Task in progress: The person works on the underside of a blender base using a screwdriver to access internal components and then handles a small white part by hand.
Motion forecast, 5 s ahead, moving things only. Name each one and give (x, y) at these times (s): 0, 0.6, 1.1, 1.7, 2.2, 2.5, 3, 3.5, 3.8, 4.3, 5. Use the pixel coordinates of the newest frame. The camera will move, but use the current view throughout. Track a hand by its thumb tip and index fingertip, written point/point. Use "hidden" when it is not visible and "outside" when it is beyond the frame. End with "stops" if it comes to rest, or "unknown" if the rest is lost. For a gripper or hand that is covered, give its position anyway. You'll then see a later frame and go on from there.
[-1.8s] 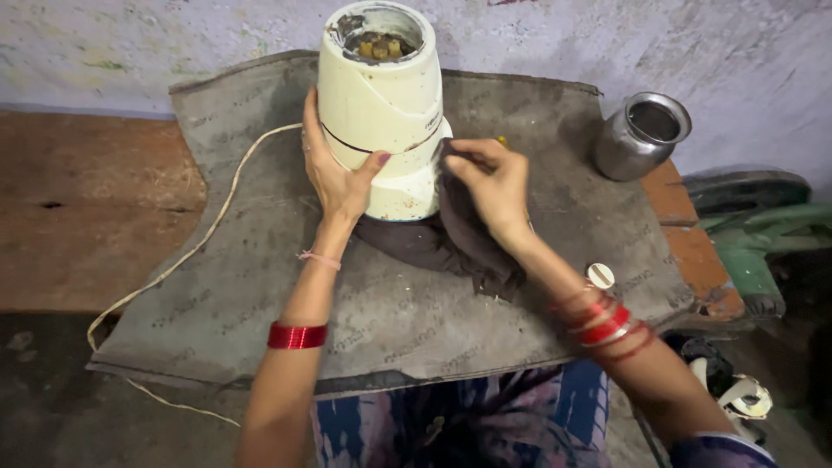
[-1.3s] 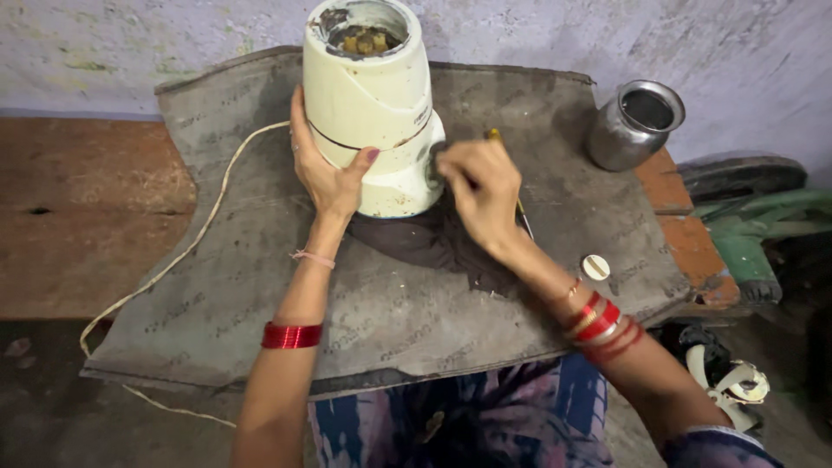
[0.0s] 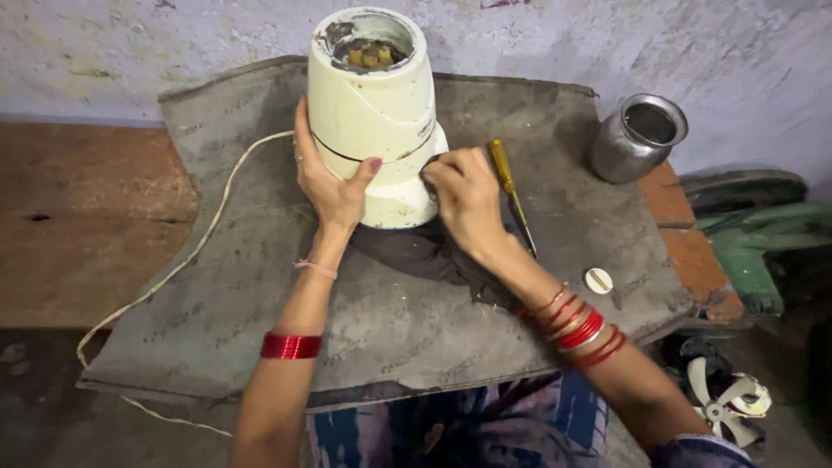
dark brown cloth: (439, 254) (420, 252) (417, 253) (427, 254) (440, 247) (435, 248) (440, 246) (436, 248) (423, 252) (425, 252) (431, 251)
right hand: (434, 178)/(427, 167) (409, 195)/(397, 185) (409, 206)/(403, 197) (434, 195)/(427, 186) (437, 164)/(443, 166) (429, 170)/(433, 173) (431, 170)/(436, 169) (426, 174)/(432, 169) (403, 176)/(410, 169) (412, 172)/(418, 165) (423, 167)/(427, 160)

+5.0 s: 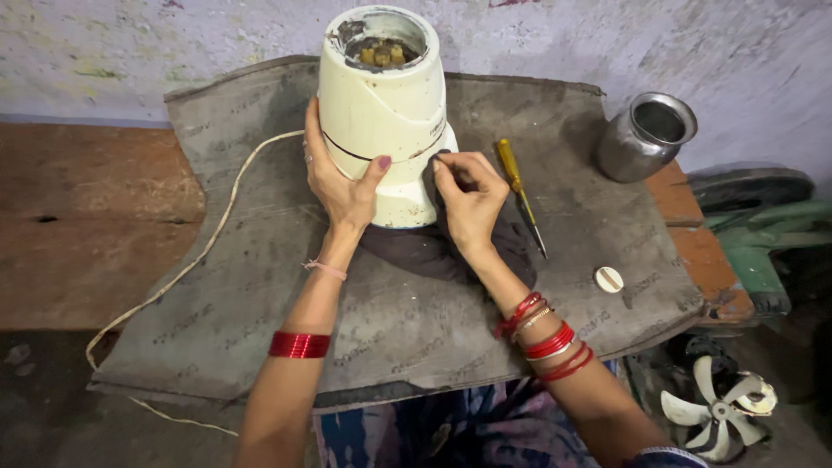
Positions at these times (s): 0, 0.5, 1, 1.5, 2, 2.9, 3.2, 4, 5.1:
dark brown cloth: (439, 252) (446, 250) (454, 244) (461, 241) (471, 247) (467, 244) (463, 243) stops
right hand: (432, 168)/(436, 161) (453, 155)/(455, 148) (456, 146)/(454, 138) (443, 104)/(442, 109) (443, 102)/(441, 106) (453, 123)/(464, 134) (451, 119)/(462, 130) (457, 149)/(462, 152) (457, 169)/(461, 171)

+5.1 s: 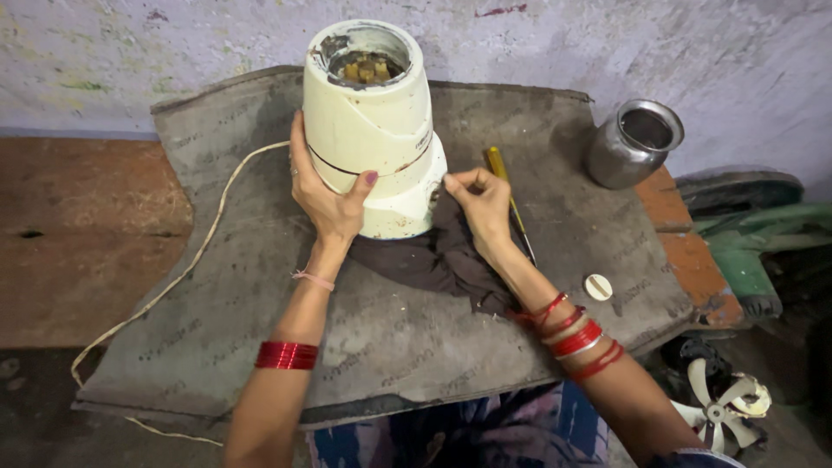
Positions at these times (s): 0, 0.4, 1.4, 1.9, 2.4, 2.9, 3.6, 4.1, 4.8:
dark brown cloth: (449, 256) (448, 253) (444, 259) (457, 260) (437, 265) (442, 261) (445, 261) (448, 263) (387, 262)
left hand: (378, 169)/(295, 114) (379, 171)/(296, 115) (376, 171)/(294, 116) (378, 170)/(296, 116) (378, 169)/(296, 115) (379, 171)/(294, 115) (378, 173)/(296, 118) (380, 175)/(298, 119) (514, 240)/(492, 239)
right hand: (445, 180)/(449, 182) (447, 157)/(446, 155) (436, 183)/(441, 181) (438, 189)/(434, 183) (439, 211)/(441, 205) (444, 189)/(446, 183) (438, 190)/(436, 183) (445, 188)/(445, 177) (435, 279)/(451, 228)

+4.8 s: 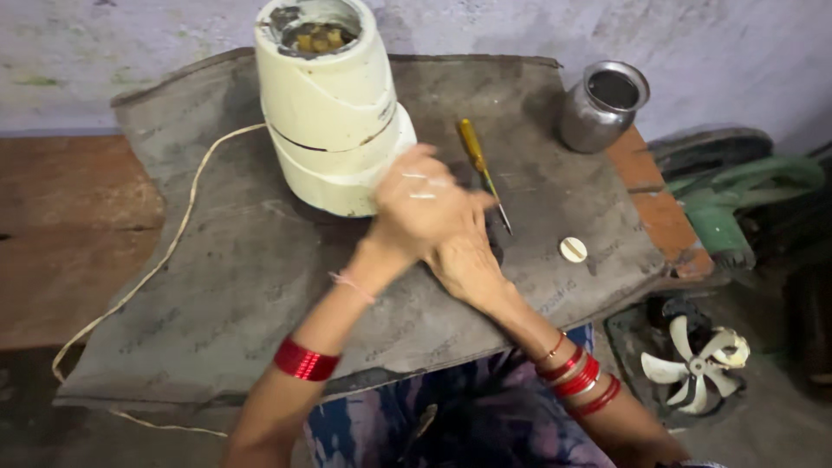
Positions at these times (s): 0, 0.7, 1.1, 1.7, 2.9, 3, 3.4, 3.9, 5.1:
dark brown cloth: (356, 237) (412, 216) (468, 220) (458, 238) (458, 238) (456, 238) (444, 241) (456, 236) (451, 231)
small round white knob: (572, 250) (558, 197) (432, 177) (447, 187) (449, 191) (449, 189) (432, 200) (448, 199) (424, 178)
left hand: (477, 206)/(455, 205) (557, 208)/(566, 180) (415, 153)/(452, 169) (438, 189)/(451, 179) (453, 202)/(447, 183) (454, 202)/(446, 183) (437, 204)/(430, 195) (448, 212)/(443, 205) (425, 191)/(411, 161)
right hand: (406, 251)/(418, 199) (432, 240)/(435, 215) (524, 168)/(519, 171) (477, 162)/(477, 153) (464, 180)/(464, 186) (470, 177)/(466, 178) (444, 198)/(449, 176) (458, 172)/(452, 173) (469, 205)/(490, 201)

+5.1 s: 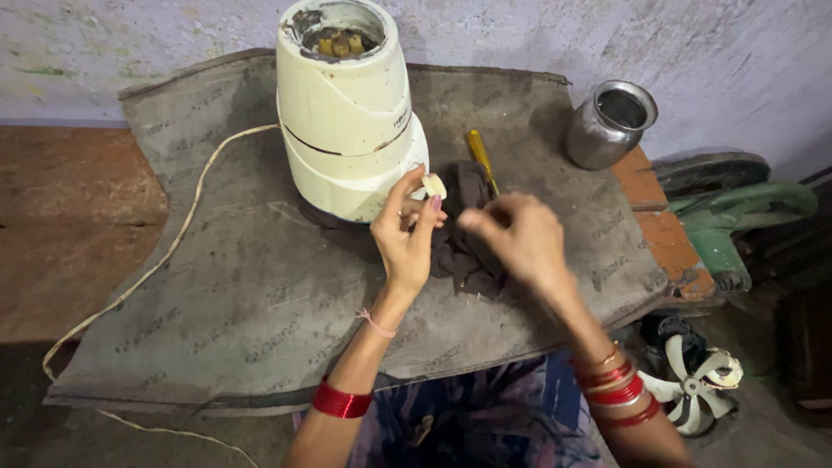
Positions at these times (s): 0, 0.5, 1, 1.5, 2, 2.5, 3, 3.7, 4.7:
dark brown cloth: (458, 241) (486, 239) (456, 248) (471, 245) (465, 250) stops
small round white knob: (434, 187) (473, 213) (454, 209) (463, 210) stops
left hand: (434, 200)/(421, 170) (466, 220)/(470, 198) (455, 218)/(456, 201) (458, 221)/(457, 197) (460, 225)/(459, 202) (457, 219)/(459, 202) (459, 229)/(458, 207) (460, 230)/(461, 208) (457, 224)/(458, 205)
right hand: (477, 216)/(498, 213) (514, 195)/(504, 196) (474, 220)/(469, 213) (486, 203)/(483, 204) (472, 223)/(477, 207) (477, 223)/(471, 208) (470, 212)/(471, 211) (472, 209)/(478, 211) (471, 227)/(471, 208)

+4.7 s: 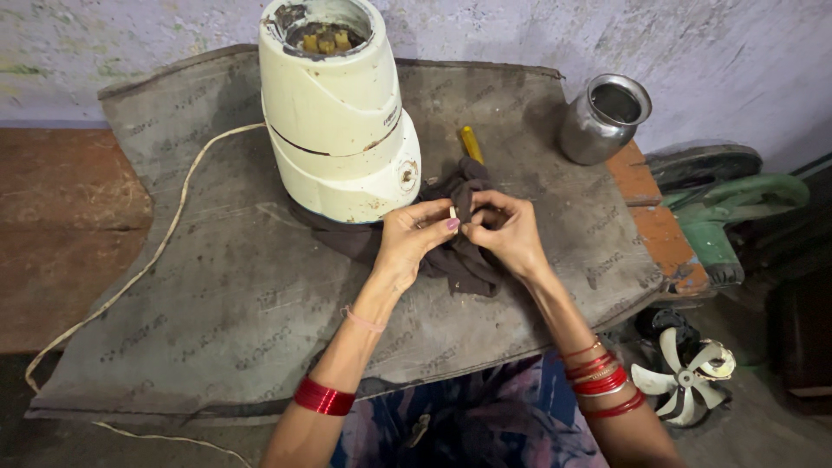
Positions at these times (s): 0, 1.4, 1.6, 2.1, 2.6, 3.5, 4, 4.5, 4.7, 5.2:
left hand: (451, 223)/(451, 205) (453, 219)/(454, 204) (448, 216)/(453, 204) (449, 213)/(451, 206) (444, 201)/(454, 206) (453, 222)/(453, 201) (457, 230)/(456, 203) (465, 238)/(464, 210) (464, 232)/(463, 206) (466, 226)/(461, 200)
right hand: (465, 227)/(464, 207) (466, 211)/(473, 214) (470, 216)/(467, 208) (459, 236)/(461, 216) (470, 208)/(466, 210) (468, 231)/(463, 210) (471, 221)/(467, 206) (476, 206)/(477, 211) (478, 205)/(475, 204) (479, 200)/(475, 199)

